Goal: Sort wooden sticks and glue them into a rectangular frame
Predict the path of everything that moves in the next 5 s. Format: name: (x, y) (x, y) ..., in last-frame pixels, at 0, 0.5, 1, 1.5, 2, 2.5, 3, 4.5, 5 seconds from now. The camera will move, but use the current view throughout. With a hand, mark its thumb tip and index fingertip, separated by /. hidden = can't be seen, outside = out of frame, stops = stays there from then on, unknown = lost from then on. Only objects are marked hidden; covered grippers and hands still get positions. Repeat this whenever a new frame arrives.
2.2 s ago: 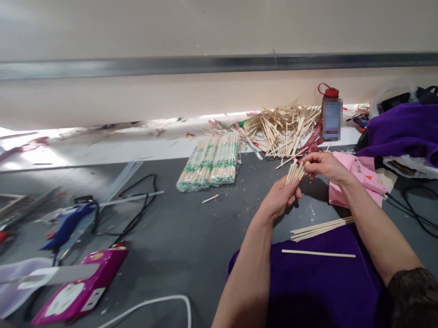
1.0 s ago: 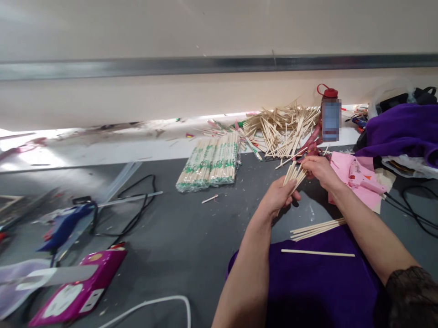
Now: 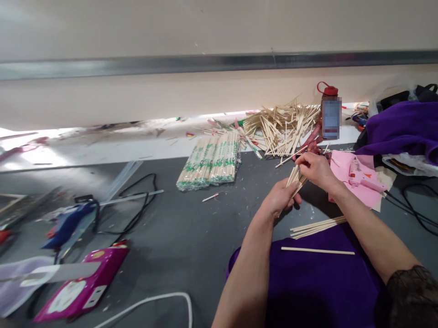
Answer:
bundle of wooden sticks: (293, 183) (294, 185) (284, 180) (284, 177) (285, 174) (284, 177) (286, 184) stops
left hand: (302, 181)/(299, 187) (304, 182)/(299, 189) (295, 176)/(290, 182) (293, 177)/(289, 182) (291, 176)/(290, 184) (295, 176)/(290, 184) (295, 176)/(295, 184) (298, 181)/(294, 182) (296, 178)/(294, 182)
right hand: (303, 166)/(296, 166) (305, 164)/(301, 161) (309, 162)/(306, 160) (301, 165)/(301, 164) (304, 166)/(299, 164) (305, 165)/(300, 164) (308, 161)/(306, 162) (303, 169)/(300, 169) (301, 166)/(299, 168)

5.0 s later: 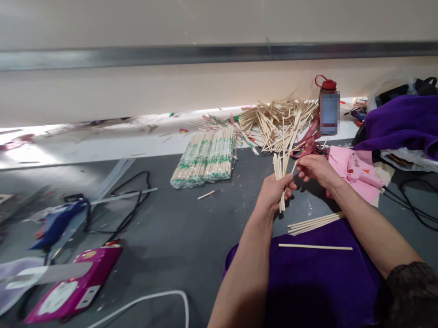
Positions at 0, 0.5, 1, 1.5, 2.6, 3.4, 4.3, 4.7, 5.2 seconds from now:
bundle of wooden sticks: (281, 179) (282, 179) (280, 177) (282, 169) (265, 172) (291, 179) (294, 175) (295, 177) (300, 178)
single wooden stick: (294, 169) (296, 167) (329, 135) hidden hidden hidden hidden hidden hidden
left hand: (293, 175)/(292, 178) (297, 175)/(293, 180) (295, 171)/(288, 173) (292, 171)/(289, 171) (276, 162)/(275, 165) (301, 188)/(302, 182) (302, 187)/(301, 176) (305, 196)/(304, 192) (311, 196)/(311, 182)
right hand: (299, 162)/(296, 164) (300, 164)/(298, 165) (339, 133)/(338, 137) (346, 140)/(342, 138) (282, 151)/(281, 150) (284, 189)/(276, 185) (281, 183)/(278, 184) (285, 187)/(279, 188) (286, 189)/(285, 192)

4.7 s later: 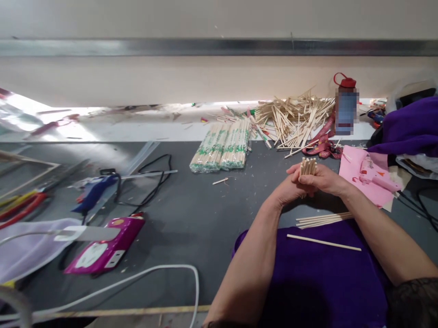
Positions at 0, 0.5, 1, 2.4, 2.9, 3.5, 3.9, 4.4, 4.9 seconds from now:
bundle of wooden sticks: (307, 171) (313, 173) (314, 170) (308, 174) (311, 171) (308, 175) (312, 176) (299, 174) (292, 170)
small bunch of wooden sticks: hidden hidden hidden hidden hidden hidden (324, 155) (342, 141) (325, 166)
left hand: (315, 192)/(314, 188) (322, 192)/(323, 179) (318, 189)/(317, 184) (321, 185)/(320, 184) (320, 184)/(321, 183) (321, 192)/(318, 183) (320, 190)/(322, 183) (309, 178)/(309, 172) (303, 170)/(301, 161)
right hand: (298, 179)/(291, 181) (300, 181)/(298, 184) (297, 175)/(294, 177) (309, 157)/(302, 161) (319, 142)/(308, 144) (310, 149)/(303, 152) (328, 133)/(318, 136) (377, 109)/(365, 115) (330, 139)/(326, 147)

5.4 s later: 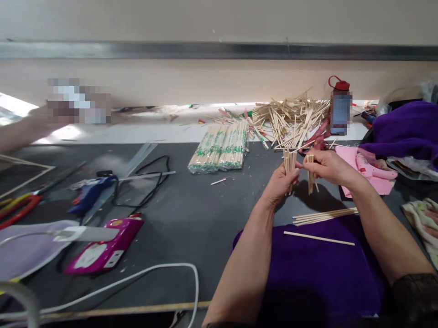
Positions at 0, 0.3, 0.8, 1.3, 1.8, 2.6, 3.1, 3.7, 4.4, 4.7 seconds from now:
bundle of wooden sticks: (289, 170) (284, 170) (279, 172) (279, 172) (278, 172) (280, 173) (280, 170) (285, 177) (277, 174) (285, 177)
small bunch of wooden sticks: (311, 173) (313, 164) (300, 157) (308, 154) (309, 165) (308, 158) (302, 167) (301, 164) (283, 158) (296, 161)
left hand: (302, 170)/(299, 168) (298, 162)/(294, 167) (292, 159)/(286, 164) (296, 160)/(290, 164) (293, 160)/(291, 162) (295, 161)/(296, 165) (292, 160)/(293, 160) (301, 167)/(306, 174) (294, 164)/(292, 168) (305, 172)/(302, 178)
right hand: (304, 165)/(310, 172) (307, 154)/(310, 161) (292, 144)/(300, 151) (304, 137)/(308, 146) (302, 153)/(306, 160) (307, 144)/(308, 151) (299, 165)/(301, 169) (295, 155)/(297, 163) (295, 160)/(299, 166) (300, 150)/(302, 157)

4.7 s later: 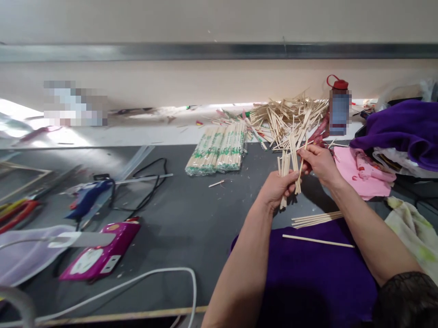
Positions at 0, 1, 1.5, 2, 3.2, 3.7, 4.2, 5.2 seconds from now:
bundle of wooden sticks: (284, 179) (283, 171) (289, 161) (286, 168) (283, 167) (282, 167) (283, 170) (299, 169)
pale yellow-green cloth: (412, 233) (403, 231) (254, 264) hidden hidden (415, 236) (417, 225) (417, 225)
left hand: (304, 173)/(301, 179) (299, 168)/(296, 173) (301, 166)/(299, 172) (297, 168)/(295, 175) (297, 166)/(293, 168) (296, 166)/(292, 167) (299, 169)/(296, 169) (302, 177)/(303, 179)
right hand: (298, 151)/(301, 158) (379, 238)/(380, 233) (264, 216)/(255, 234) unknown

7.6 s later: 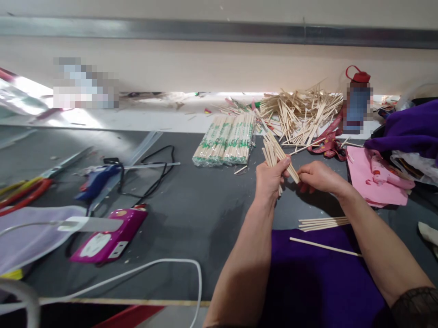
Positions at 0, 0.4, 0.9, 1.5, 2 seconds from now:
bundle of wooden sticks: (276, 163) (276, 164) (296, 166) (305, 169) (291, 172)
left hand: (293, 157)/(290, 158) (291, 157)/(288, 158) (308, 172)/(306, 168) (312, 178)/(311, 174) (307, 170)/(306, 163)
right hand: (301, 181)/(297, 187) (305, 172)/(301, 176) (302, 184)/(300, 184) (314, 166)/(303, 157) (328, 147)/(324, 151)

